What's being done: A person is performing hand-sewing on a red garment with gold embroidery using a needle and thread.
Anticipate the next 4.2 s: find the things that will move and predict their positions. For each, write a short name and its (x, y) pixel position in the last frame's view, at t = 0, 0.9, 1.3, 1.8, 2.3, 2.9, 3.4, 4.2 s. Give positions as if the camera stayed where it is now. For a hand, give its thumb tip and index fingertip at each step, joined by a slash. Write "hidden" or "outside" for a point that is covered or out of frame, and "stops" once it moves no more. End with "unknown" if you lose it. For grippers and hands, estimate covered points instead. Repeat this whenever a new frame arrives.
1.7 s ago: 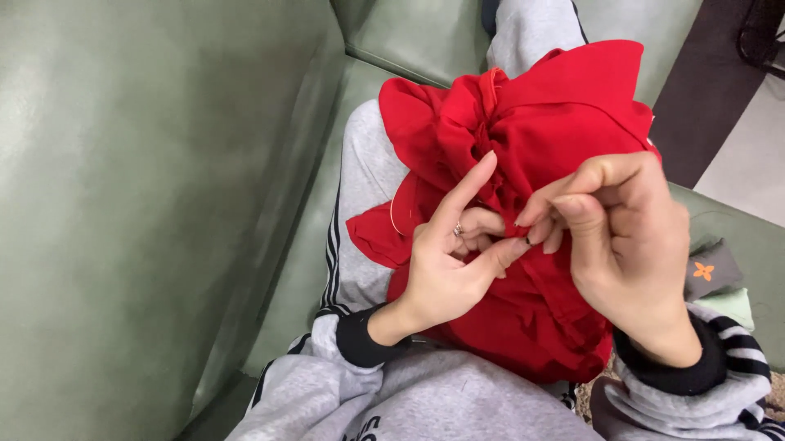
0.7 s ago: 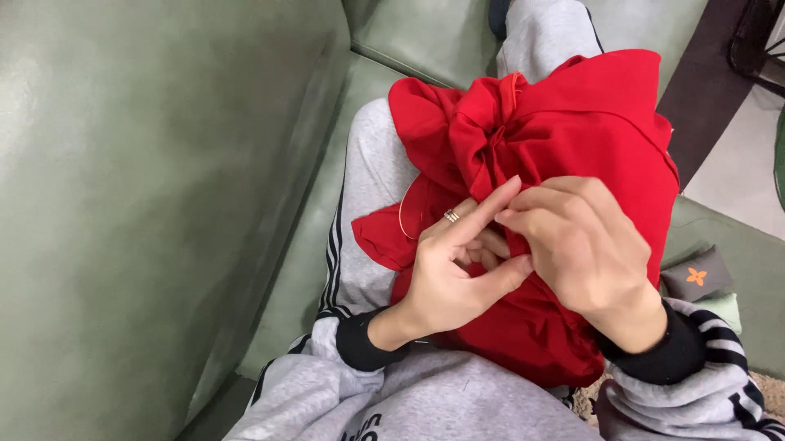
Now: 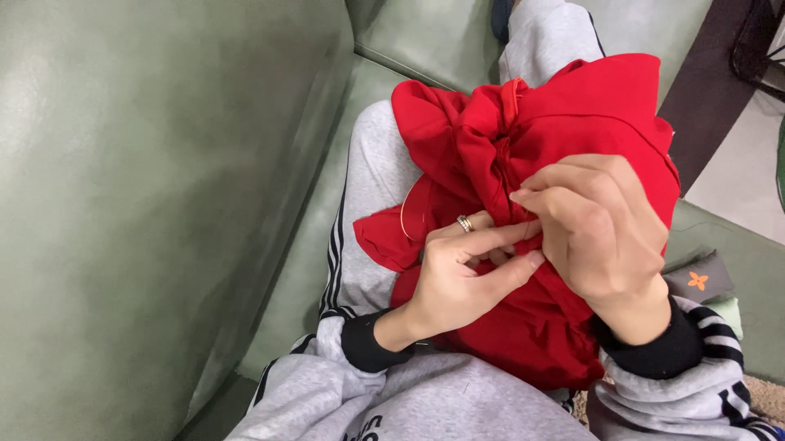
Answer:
sewing needle with thread: hidden (521, 219) (499, 207) (492, 215) (500, 219) (498, 223) stops
left hand: (537, 256)/(533, 226) (491, 221)/(488, 171) (482, 213)/(480, 182) (482, 214)/(478, 182) (482, 219)/(476, 178) (483, 222)/(474, 183) (484, 227)/(478, 186) (489, 226)/(479, 196)
right hand: (548, 186)/(535, 192) (528, 224)/(535, 224) (512, 221)/(512, 213) (513, 220)/(506, 216) (523, 228)/(519, 223) (516, 231)/(514, 225) (518, 235)/(515, 229) (509, 236)/(514, 228)

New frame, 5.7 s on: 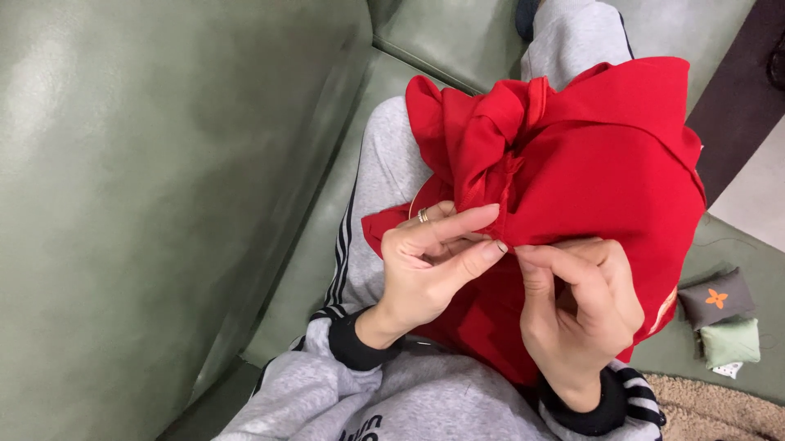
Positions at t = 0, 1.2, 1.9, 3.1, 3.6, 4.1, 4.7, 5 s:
red garment with gold embroidery: (542, 205) (546, 211) (545, 215) (541, 220) (540, 222) (540, 225) (549, 234) (549, 234)
sewing needle with thread: (512, 249) hidden hidden (596, 207) (602, 205) (590, 211) (534, 230) (537, 213)
left hand: (501, 250)/(494, 211) (516, 246)/(503, 214) (521, 247)/(505, 215) (519, 254)/(507, 214) (520, 254)/(508, 216) (522, 253)/(513, 219) (525, 233)/(528, 224) (520, 221)/(524, 213)
right hand: (527, 245)/(530, 248) (589, 235)/(576, 267) (582, 221)/(585, 237) (581, 228)/(570, 227) (590, 226)/(582, 227) (586, 229)/(574, 230) (530, 235)/(535, 232) (582, 225)/(576, 220)

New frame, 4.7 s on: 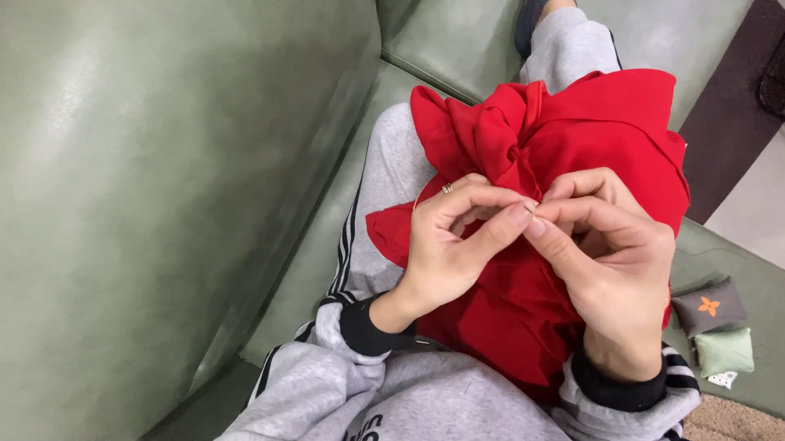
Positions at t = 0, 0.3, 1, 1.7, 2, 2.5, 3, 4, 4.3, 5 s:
red garment with gold embroidery: (537, 190) (537, 190) (537, 190) (537, 190) (537, 190) (537, 190) (537, 190) (546, 293) (557, 318) (544, 274)
sewing needle with thread: (531, 211) (534, 196) (550, 205) (552, 203) (554, 201) (557, 208) (525, 199) hidden hidden hidden
left hand: (523, 212)/(526, 205) (519, 203)/(522, 196) (532, 210)/(536, 205) (533, 205)/(537, 200) (536, 203)/(540, 198) (530, 196)/(536, 190) (504, 183)/(508, 190) (498, 291)/(518, 289) (489, 281)/(500, 283) (459, 236)/(450, 234)
right hand: (527, 217)/(532, 214) (575, 206)/(570, 202) (548, 224)/(553, 224) (596, 205)/(590, 215) (582, 223)/(585, 218) (590, 222)/(589, 227) (585, 235)/(582, 237) (554, 349)/(560, 340) (553, 369)/(560, 368) (640, 255)/(646, 263)

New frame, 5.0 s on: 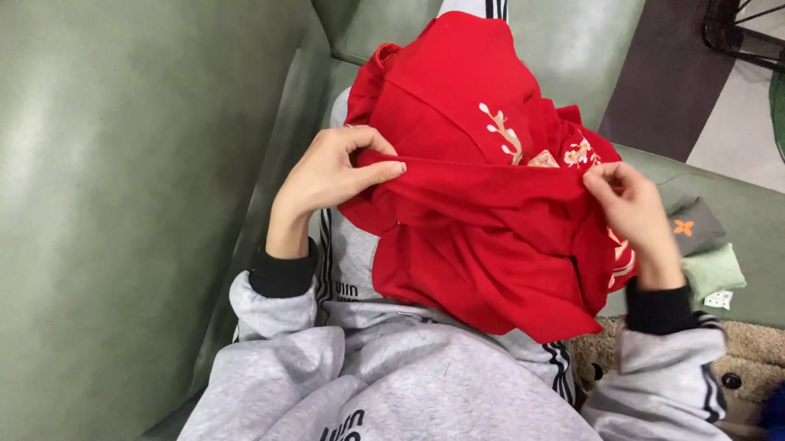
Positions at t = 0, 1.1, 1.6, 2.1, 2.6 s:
left hand: (399, 166)/(392, 167) (405, 165)/(398, 162) (424, 172)/(409, 179) stops
right hand: (592, 175)/(598, 182) (511, 168)/(510, 170) (576, 203)/(569, 209) (580, 208)/(569, 212) (598, 214)/(588, 217)

